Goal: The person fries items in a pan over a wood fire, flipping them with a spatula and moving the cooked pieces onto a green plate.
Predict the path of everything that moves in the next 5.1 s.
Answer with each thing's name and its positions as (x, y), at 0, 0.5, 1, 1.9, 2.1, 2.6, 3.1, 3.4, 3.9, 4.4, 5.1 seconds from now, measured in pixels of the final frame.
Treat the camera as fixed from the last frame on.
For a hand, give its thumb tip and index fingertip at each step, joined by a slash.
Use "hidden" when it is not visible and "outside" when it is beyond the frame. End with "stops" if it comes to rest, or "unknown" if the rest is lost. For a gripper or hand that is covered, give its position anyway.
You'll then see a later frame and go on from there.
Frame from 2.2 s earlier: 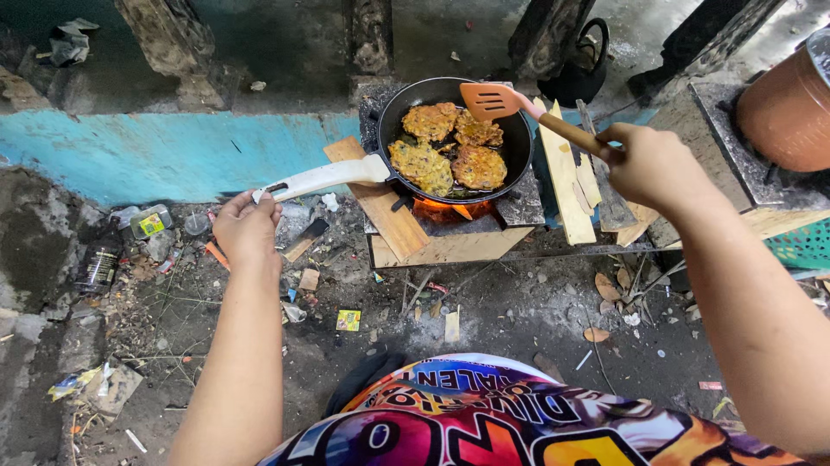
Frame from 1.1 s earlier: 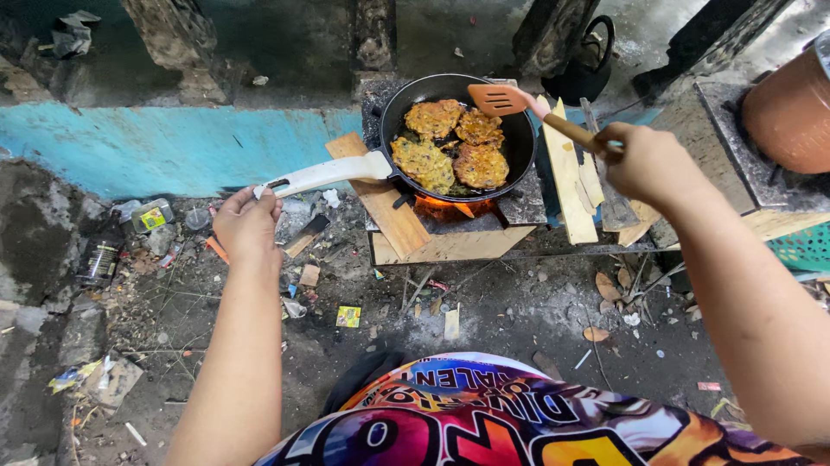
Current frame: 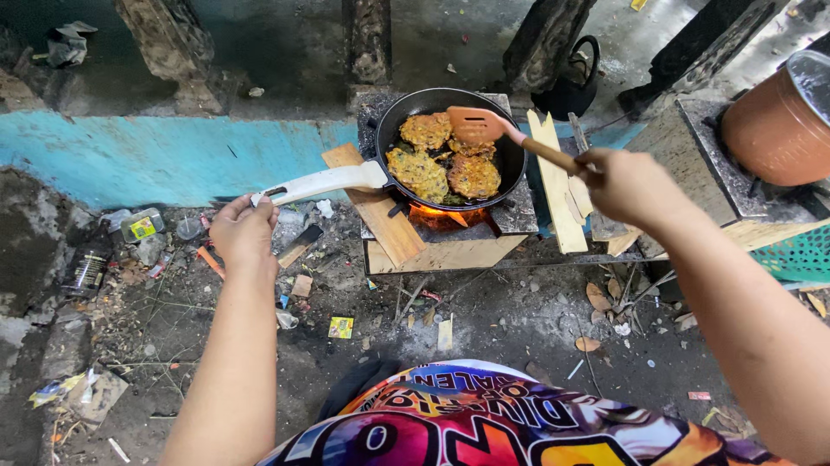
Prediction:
pink slotted spatula with wooden handle: (521, 140) (535, 118) (535, 134) (548, 136) (538, 131) (475, 145) (510, 115) (519, 119) (530, 123) (516, 100) (533, 95)
dark browned fritter: (472, 145) (472, 145) (472, 145) (463, 132) (454, 133) (439, 163) (476, 136) (478, 138) (464, 124) (469, 134) (472, 133)
right hand: (587, 180)/(578, 168) (590, 172)/(584, 158) (606, 172)/(594, 176) (610, 181)/(595, 171) (602, 183)/(587, 172) (570, 167)/(543, 148) (611, 131)/(579, 120) (616, 138)/(585, 123) (596, 170)/(584, 144) (580, 140)/(568, 113) (615, 116)/(600, 103)

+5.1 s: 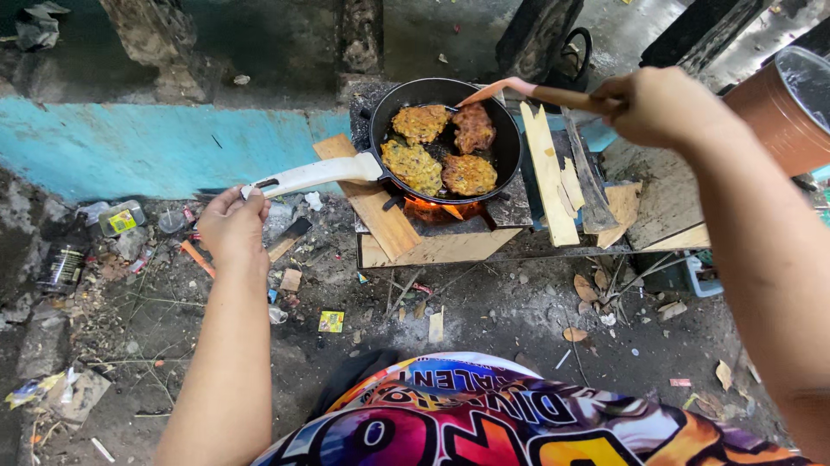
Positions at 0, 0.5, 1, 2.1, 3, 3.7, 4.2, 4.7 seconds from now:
pink slotted spatula with wooden handle: (532, 91) (517, 73) (507, 100) (529, 119) (538, 146) (562, 133) (541, 150) (518, 166)
dark browned fritter: (472, 128) (472, 138) (472, 138) (472, 138) (472, 138) (472, 138) (472, 138) (456, 123)
left hand: (258, 191)/(243, 186) (261, 191)/(246, 186) (263, 192)/(250, 186) (263, 192)/(249, 189) (270, 193)/(253, 185) (270, 192)/(258, 186) (289, 198)/(286, 194) (285, 197)/(281, 191)
right hand: (613, 114)/(598, 100) (599, 93)/(580, 76) (588, 103)/(566, 94) (603, 154)/(588, 134) (634, 183)/(610, 154) (642, 190)/(627, 166) (573, 201)/(565, 196) (574, 209)/(561, 207)

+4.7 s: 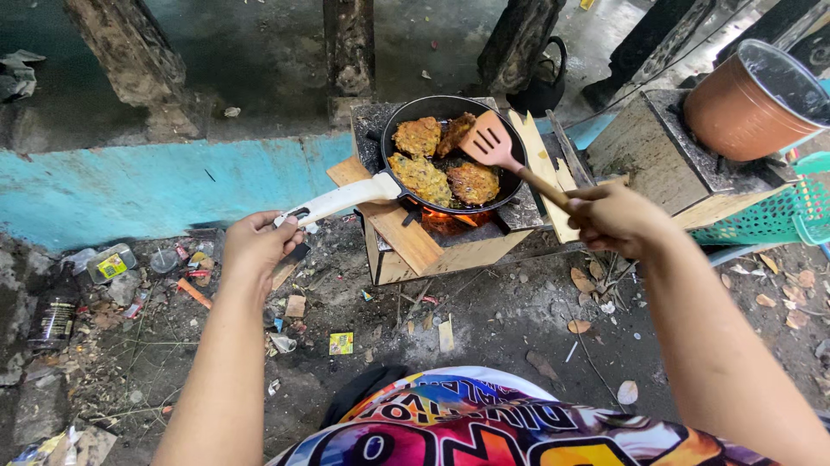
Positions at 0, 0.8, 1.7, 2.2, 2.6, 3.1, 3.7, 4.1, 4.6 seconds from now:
pink slotted spatula with wooden handle: (516, 168) (514, 176) (472, 206) stops
dark browned fritter: (456, 133) (473, 136) (429, 175) stops
left hand: (293, 221)/(287, 216) (286, 221)/(278, 217) (278, 221)/(267, 215) (284, 222)/(257, 212) (290, 226)/(263, 212) (290, 227)/(261, 213) (292, 222)/(270, 207) stops
right hand: (575, 203)/(561, 203) (570, 205)/(567, 212) (523, 259)/(513, 243) (522, 265)/(514, 241) stops

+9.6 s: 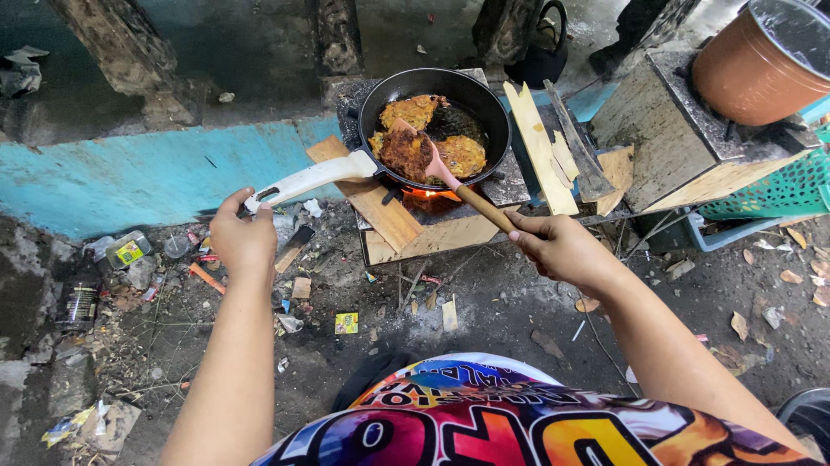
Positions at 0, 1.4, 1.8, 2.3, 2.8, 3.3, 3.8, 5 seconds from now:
pink slotted spatula with wooden handle: (456, 186) (464, 185) (509, 134) (548, 56) (548, 51) (534, 80) (517, 116) (434, 77)
dark browned fritter: (406, 151) (416, 148) (458, 87) (489, 11) (490, 4) (474, 35) (455, 70) (349, 76)
green-rimmed plate of fritters: hidden hidden hidden outside outside outside outside (340, 109)
left hand: (268, 206)/(248, 191) (274, 205)/(257, 190) (267, 101)/(258, 88) outside outside unknown
right hand: (510, 237)/(500, 214) (534, 218)/(521, 230) (585, 169)/(571, 181) (636, 81)/(612, 101) (633, 76)/(603, 89) (616, 103)/(594, 118) (606, 146)/(593, 166) (543, 111)/(520, 99)

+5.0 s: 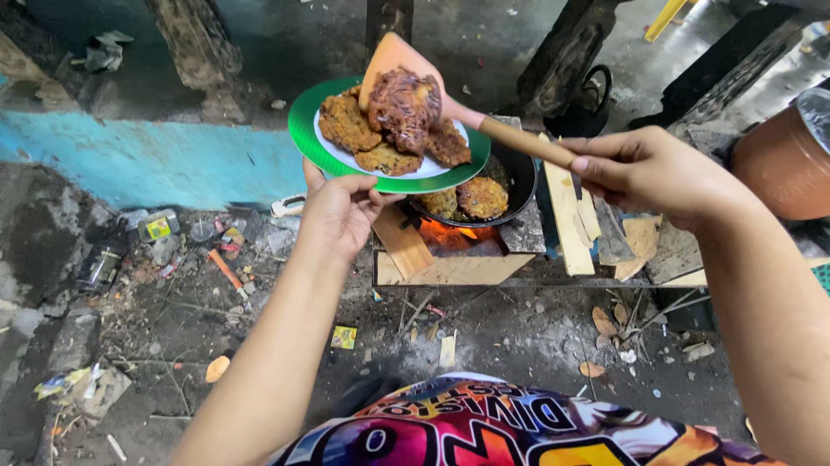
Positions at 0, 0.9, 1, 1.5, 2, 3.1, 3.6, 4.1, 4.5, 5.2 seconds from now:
pink slotted spatula with wooden handle: (480, 122) (540, 139) (539, 145) (526, 152) (526, 153) (501, 171) (493, 176) (485, 178) (501, 177) (497, 222)
dark browned fritter: (403, 109) (297, 136) (299, 137) (299, 146) (294, 146) (292, 143) (288, 147) (291, 143) (290, 142) (325, 156)
golden orange fritter: (448, 147) (448, 147) (448, 147) (448, 147) (448, 147) (435, 148) (442, 144) (438, 144) (455, 139) (446, 175)
green-rimmed plate of fritters: (389, 135) (278, 148) (280, 149) (278, 157) (274, 157) (270, 156) (265, 159) (268, 157) (267, 156) (302, 167)
left hand: (371, 184)/(328, 142) (270, 226)/(210, 184) (270, 228)/(210, 186) (269, 234)/(204, 189) (268, 234)/(205, 191) (265, 233)/(204, 189) (261, 234)/(197, 190) (263, 231)/(203, 187) (262, 229)/(202, 187) (290, 240)/(237, 194)
right hand: (576, 169)/(557, 155) (586, 182)/(575, 170) (578, 186)/(571, 178) (567, 185)/(570, 174) (560, 194)/(564, 182) (553, 182)/(556, 188) (544, 197)/(541, 194) (533, 206)/(530, 200) (554, 210)/(547, 207) (544, 279)/(548, 258)

